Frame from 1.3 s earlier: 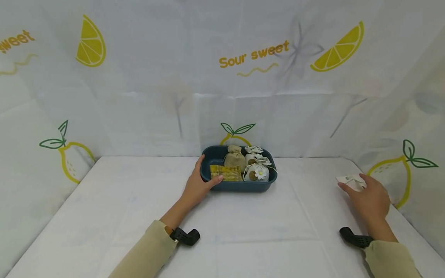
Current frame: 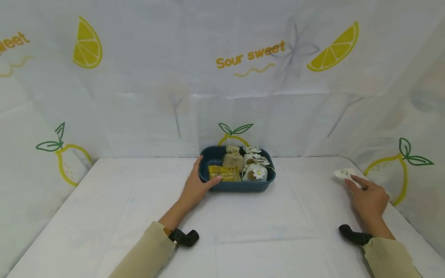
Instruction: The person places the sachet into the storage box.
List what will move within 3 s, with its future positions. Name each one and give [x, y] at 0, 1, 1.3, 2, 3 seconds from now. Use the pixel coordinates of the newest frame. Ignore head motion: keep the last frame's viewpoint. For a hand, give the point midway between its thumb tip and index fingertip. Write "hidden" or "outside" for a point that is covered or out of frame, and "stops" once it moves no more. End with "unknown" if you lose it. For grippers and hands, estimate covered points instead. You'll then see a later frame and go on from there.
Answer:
small white sachet: [346, 175] [293, 151] [262, 148] [217, 165] [212, 173]
right hand: [359, 179] [306, 159] [275, 154] [227, 168] [223, 175]

